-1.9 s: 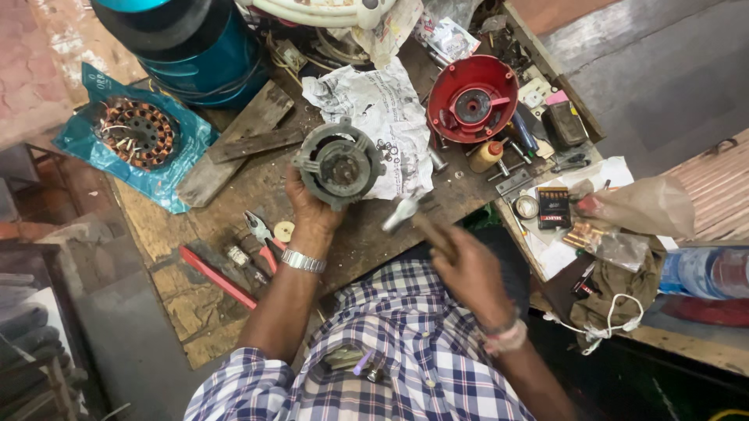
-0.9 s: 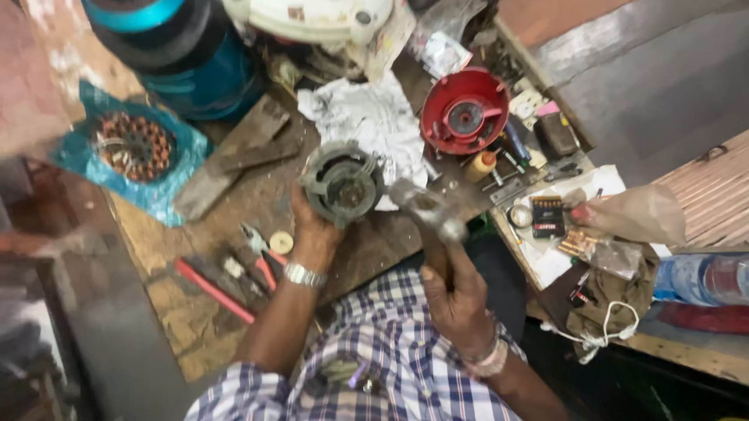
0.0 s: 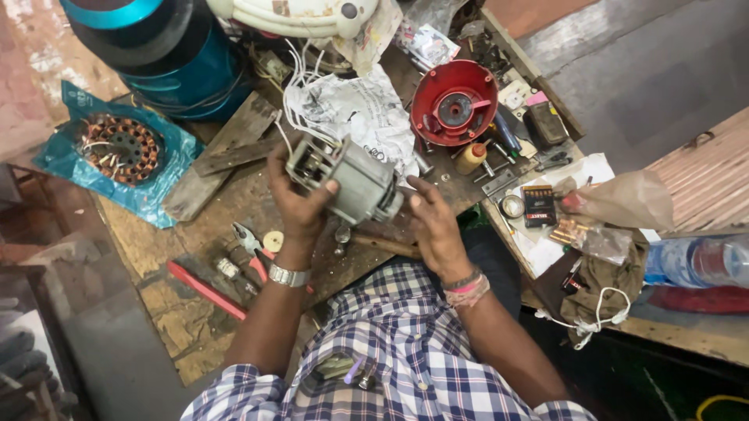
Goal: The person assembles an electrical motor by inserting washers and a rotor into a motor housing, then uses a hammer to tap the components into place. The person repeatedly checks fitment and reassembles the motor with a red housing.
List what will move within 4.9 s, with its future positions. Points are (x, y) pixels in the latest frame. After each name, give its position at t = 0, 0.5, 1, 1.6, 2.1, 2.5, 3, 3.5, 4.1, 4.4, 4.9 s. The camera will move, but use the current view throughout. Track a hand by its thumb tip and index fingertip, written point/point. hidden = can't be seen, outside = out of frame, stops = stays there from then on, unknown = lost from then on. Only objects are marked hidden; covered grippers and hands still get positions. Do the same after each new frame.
grey electric motor with white wires: (349, 179) (372, 192) (379, 198) (383, 187) (373, 183) (376, 188) (350, 176) (337, 172) (365, 189) (364, 192) (370, 192)
ball-peen hammer with wooden handle: (374, 242) (374, 242) (374, 242) (374, 242) (373, 242) (371, 242) (370, 242) (428, 239) (423, 196) (421, 197) (428, 197)
left hand: (331, 183)/(296, 141) (369, 198)/(338, 150) (377, 208)/(350, 152) (384, 213)/(304, 120) (349, 183)/(348, 144) (347, 186)/(351, 143) (312, 171)/(334, 150) (301, 165)/(321, 150) (335, 182)/(346, 144) (334, 180)/(341, 146) (336, 184)/(353, 154)
right hand: (410, 206)/(407, 183) (417, 200)/(404, 182) (423, 211)/(396, 197) (425, 215)/(393, 190) (414, 207)/(385, 194) (417, 204)/(387, 193) (387, 259)/(384, 235) (431, 261)/(432, 231) (424, 231)/(433, 192) (425, 233)/(434, 194) (430, 229)/(439, 192)

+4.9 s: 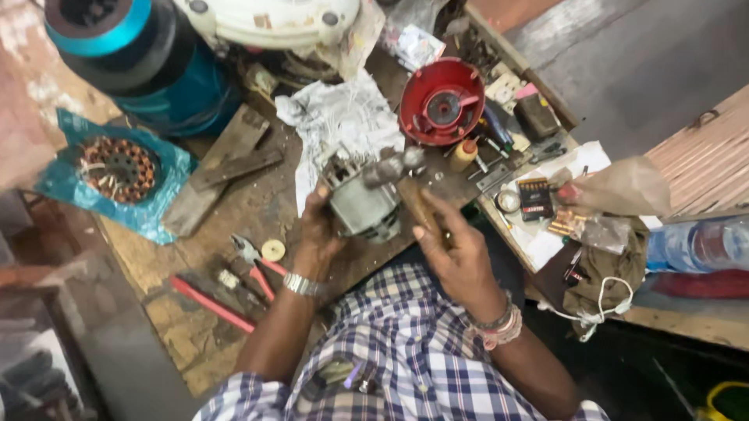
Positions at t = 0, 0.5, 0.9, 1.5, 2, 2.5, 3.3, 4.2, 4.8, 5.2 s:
grey electric motor with white wires: (360, 198) (331, 178) (330, 181) (329, 181) (359, 184) (370, 190) (378, 193) stops
ball-peen hammer with wooden handle: (414, 200) (451, 249) (455, 255) (389, 250) (380, 246) stops
left hand: (326, 192)/(342, 161) (280, 179)/(325, 151) (278, 188)/(322, 157) (293, 185)/(311, 157) (325, 194)/(334, 147) (339, 200)/(339, 145) (349, 201)/(349, 145) (364, 195)/(348, 155) stops
right hand: (420, 231)/(427, 193) (436, 268)/(438, 246) (437, 261)/(434, 231) (398, 264)/(388, 246) (398, 212)/(388, 188) (416, 205)/(388, 195) (428, 210)/(397, 196) (422, 219)/(396, 201) stops

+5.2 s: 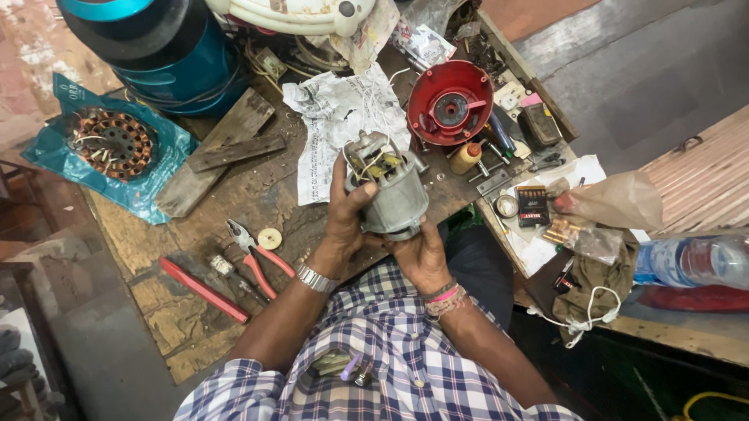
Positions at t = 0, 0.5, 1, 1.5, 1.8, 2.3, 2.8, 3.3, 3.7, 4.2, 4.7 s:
grey electric motor with white wires: (387, 186) (389, 186) (386, 192) (384, 189) (384, 191) (386, 191) (380, 188) (362, 194) (268, 192) (271, 203) (279, 196)
left hand: (371, 188)/(358, 142) (370, 188)/(363, 145) (368, 190)/(362, 151) (362, 188)/(361, 148) (365, 189)/(364, 147) (370, 192)/(359, 150) (368, 190)/(351, 149) (340, 190)/(344, 158) (231, 195)/(244, 168) (234, 206)/(251, 180) (245, 197)/(258, 177)
right hand: (425, 218)/(400, 195) (427, 216)/(401, 197) (427, 212)/(400, 200) (426, 211)/(403, 197) (426, 211)/(402, 199) (425, 214)/(398, 202) (419, 217)/(398, 200) (409, 217)/(394, 201) (503, 135)/(520, 124) (426, 115)/(428, 111) (420, 135)/(418, 135)

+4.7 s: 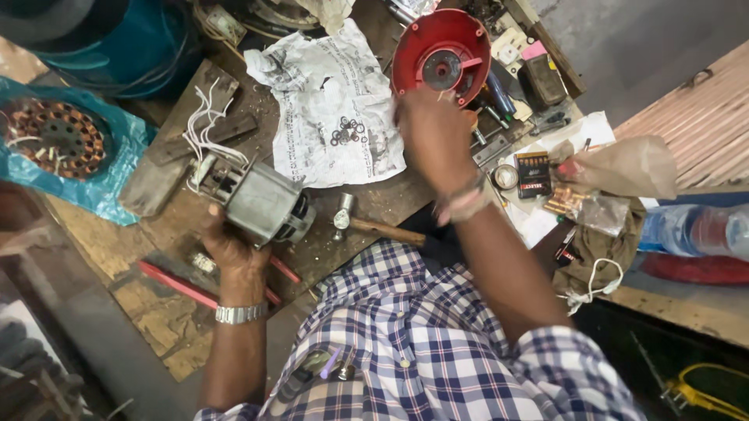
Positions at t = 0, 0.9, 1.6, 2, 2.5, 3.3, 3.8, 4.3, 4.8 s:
grey electric motor with white wires: (255, 200) (244, 198) (287, 169) (331, 164) (379, 162) (397, 186) (395, 182) (395, 172) (394, 180)
red round motor housing: (441, 58) (472, 38) (391, 181) (396, 187) (395, 201) (399, 198) (395, 189) (396, 178) (393, 189)
left hand: (215, 209)/(228, 179) (195, 208)/(207, 178) (266, 200)/(235, 132) (307, 186)/(280, 120) (392, 197)/(324, 113) (403, 236)/(354, 154) (413, 236)/(347, 157) (421, 205)/(362, 139) (389, 221)/(347, 135)
right hand: (409, 117)/(407, 117) (526, 32)/(532, 32) (433, 190)/(438, 178) (436, 194)/(446, 181) (426, 201)/(423, 161) (427, 226)/(445, 180) (398, 225)/(441, 171) (392, 210)/(431, 164) (401, 265)/(398, 241)

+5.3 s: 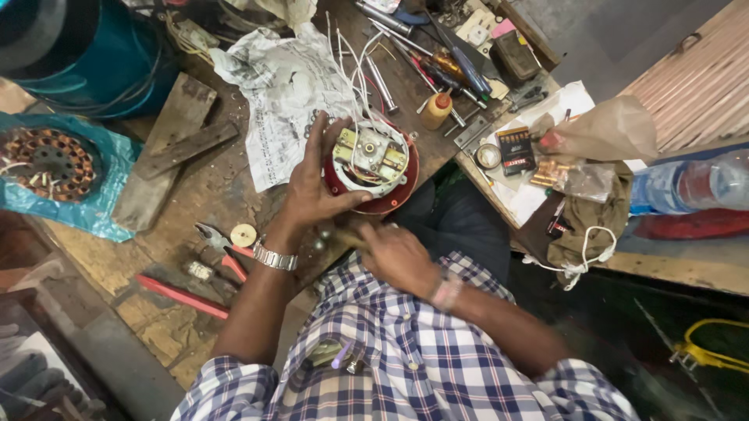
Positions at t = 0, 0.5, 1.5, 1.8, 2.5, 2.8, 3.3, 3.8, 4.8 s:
ball-peen hammer with wooden handle: (350, 240) (439, 232) (435, 230) (430, 232) (368, 238) (364, 235) stops
left hand: (369, 200)/(320, 111) (372, 198)/(321, 116) (373, 193)/(317, 116) (375, 193)/(318, 114) (262, 178)/(254, 177) (264, 176)/(253, 182) (307, 190)/(302, 189) (351, 232)/(317, 197) (357, 226)/(328, 181)
right hand: (363, 256)/(359, 228) (441, 233)/(421, 238) (432, 225)/(415, 227) (424, 230)/(410, 230) (377, 245)/(349, 229) (386, 237)/(376, 220) (414, 219)/(414, 206) (490, 213)/(495, 183) (507, 192)/(504, 161)

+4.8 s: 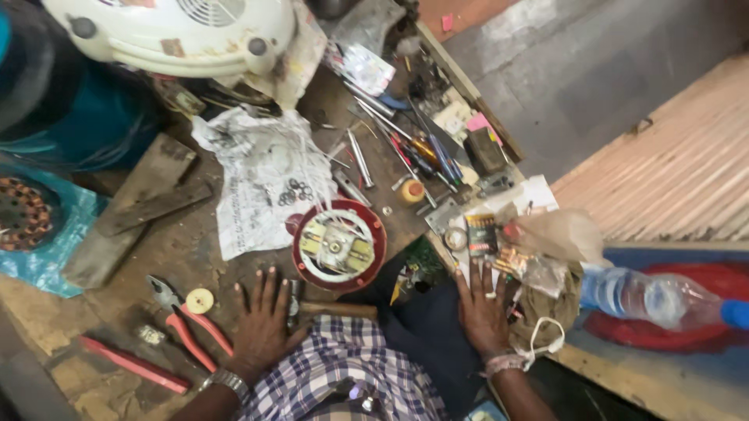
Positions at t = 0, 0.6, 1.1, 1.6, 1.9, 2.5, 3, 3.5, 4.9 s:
grey electric motor with white wires: (335, 246) (335, 246) (335, 246) (335, 246) (335, 246) (335, 246) (335, 246) (335, 246) (288, 300)
ball-peen hammer with wooden handle: (329, 309) (329, 309) (329, 309) (329, 309) (319, 325) (295, 336) (253, 360) (161, 403) (161, 403)
red round motor housing: (339, 246) (339, 246) (339, 246) (339, 246) (339, 246) (339, 246) (339, 246) (339, 246) (303, 289)
left hand: (310, 327)/(284, 279) (316, 337)/(287, 292) (309, 352)/(280, 302) (285, 355)/(268, 304) (207, 306)/(179, 273) (254, 216)/(247, 190) (137, 259)/(110, 232) (259, 297)/(241, 257) (299, 348)/(239, 285)
right hand: (461, 299)/(459, 270) (471, 307)/(466, 280) (464, 319)/(466, 291) (442, 322)/(467, 298) (317, 363)/(312, 346) (295, 360)/(278, 336) (284, 355)/(270, 336) (344, 317)/(348, 305) (318, 363)/(336, 298)

